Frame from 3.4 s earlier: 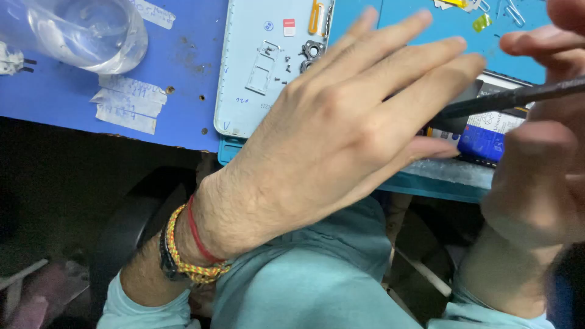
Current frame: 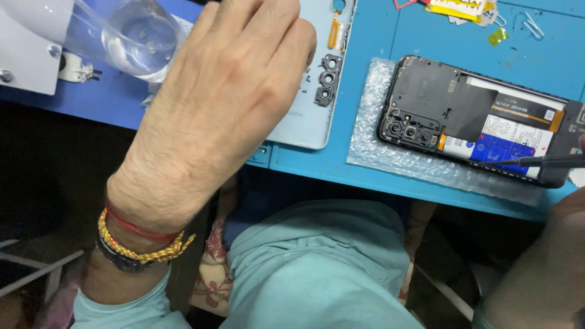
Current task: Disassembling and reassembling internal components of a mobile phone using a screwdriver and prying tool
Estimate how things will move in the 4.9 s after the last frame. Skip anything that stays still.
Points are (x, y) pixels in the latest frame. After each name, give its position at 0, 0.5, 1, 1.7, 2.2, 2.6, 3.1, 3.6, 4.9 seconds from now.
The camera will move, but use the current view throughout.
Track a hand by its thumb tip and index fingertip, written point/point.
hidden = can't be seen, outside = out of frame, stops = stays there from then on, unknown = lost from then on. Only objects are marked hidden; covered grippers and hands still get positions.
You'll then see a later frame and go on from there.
dark precision screwdriver: hidden (538, 112) (511, 108) (512, 108) (504, 90) (488, 108) (485, 117) (483, 109) (502, 107)
left hand: (276, 43)/(284, 60) (396, 159)/(420, 47) (401, 150)/(415, 62) (399, 149)/(418, 62) (457, 139)/(476, 91) (481, 129)/(453, 93) (502, 138)/(467, 100) (452, 130)/(490, 94) (397, 103)/(404, 112)

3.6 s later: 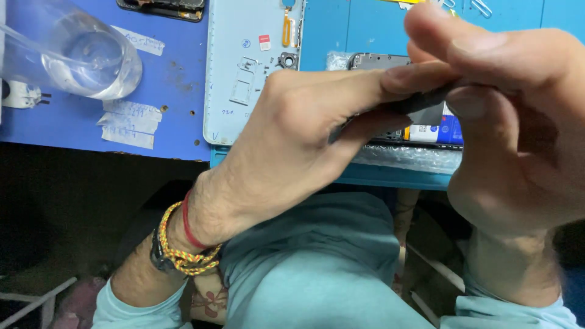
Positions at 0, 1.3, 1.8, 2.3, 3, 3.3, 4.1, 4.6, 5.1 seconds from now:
dark precision screwdriver: (430, 98) (450, 93) (508, 99) (502, 105) (465, 112) (446, 108) (430, 123) (394, 130) (411, 129)
left hand: (404, 121)/(430, 84) (353, 99)/(361, 107) (361, 79)/(360, 111) (306, 60)/(323, 68) (330, 143)/(321, 58) (341, 154)/(336, 63) (389, 141)/(395, 107) (361, 131)/(387, 121) (353, 136)/(388, 123)
right hand: (527, 85)/(530, 50) (504, 74)/(502, 40) (567, 90)/(526, 71) (551, 101)/(551, 58) (514, 100)/(504, 75) (464, 88)/(466, 57) (408, 104)/(429, 91) (408, 110)/(426, 103) (422, 127)/(423, 107)

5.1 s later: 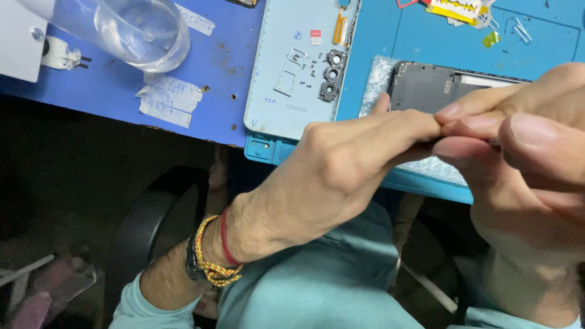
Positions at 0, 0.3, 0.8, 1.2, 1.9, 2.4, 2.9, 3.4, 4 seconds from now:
dark precision screwdriver: (466, 142) (447, 146) (436, 146) (445, 145) (467, 145) (472, 138) (521, 121) (486, 96) (469, 80)
left hand: (405, 142)/(443, 133) (442, 164)/(424, 123) (453, 168)/(425, 132) (451, 157)/(412, 140) (371, 122)/(379, 133) (383, 122)/(381, 132) (373, 118)/(375, 131) (319, 79)/(303, 81) (419, 120)/(445, 73)
right hand: (475, 141)/(482, 122) (477, 150)/(494, 131) (479, 143)/(469, 135) (496, 148)/(485, 114) (514, 144)/(500, 103) (522, 135)/(528, 97) outside/(554, 91) (537, 76)/(523, 57) (498, 87)/(536, 16)

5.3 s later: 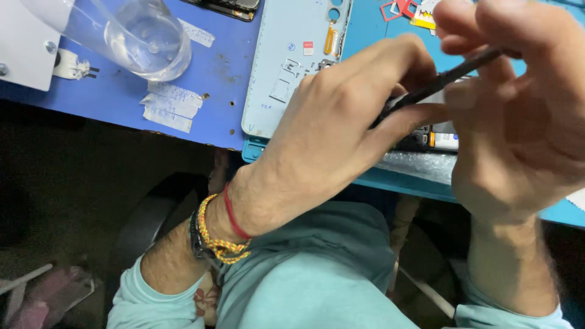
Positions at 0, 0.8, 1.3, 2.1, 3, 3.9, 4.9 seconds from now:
dark precision screwdriver: (443, 80) (443, 83) (457, 77) (517, 88) (547, 85) (475, 33) (466, 36)
left hand: (445, 109)/(430, 75) (377, 104)/(388, 93) (372, 102)/(379, 108) (371, 83)/(376, 102) (408, 170)/(443, 11) (385, 151)/outside (425, 65)/(433, 55)
right hand: (470, 67)/(490, 25) (499, 66)/(496, 27) (514, 62)/(511, 17) outside/(543, 53) outside (501, 3)/(489, 8) (460, 29)/outside

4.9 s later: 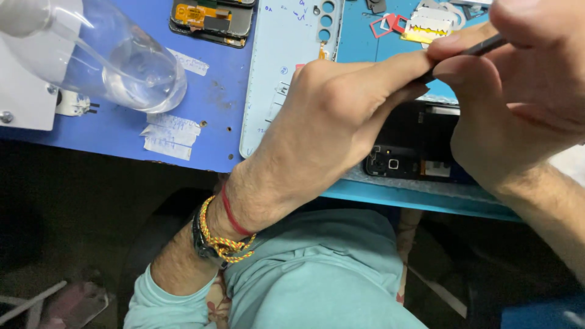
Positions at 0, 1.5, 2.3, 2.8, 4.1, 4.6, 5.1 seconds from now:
dark precision screwdriver: (457, 57) (438, 71) (433, 74) (451, 52) hidden hidden hidden
opened black smartphone with exposed battery: (443, 144) (443, 144) (443, 144) (443, 144) (443, 144) (443, 144) (473, 138)
left hand: (418, 86)/(425, 77) (426, 92)/(428, 74) (444, 98)/(419, 70) (384, 94)/(390, 71) (328, 63)/(318, 69) (366, 106)/(365, 83) (419, 186)/(423, 92)
right hand: (451, 46)/(504, 16) (456, 63)/(467, 34) (485, 59)/(465, 25) (472, 46)/outside unknown

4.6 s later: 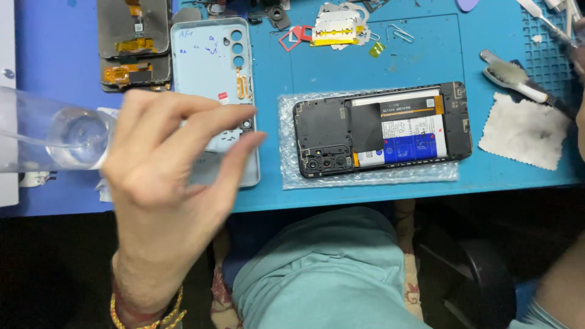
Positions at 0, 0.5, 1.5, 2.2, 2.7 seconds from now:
left hand: (265, 128)/(254, 110) (356, 185)/(328, 99) (361, 186)/(335, 102) (315, 188)/(304, 99) (316, 187)/(302, 107)

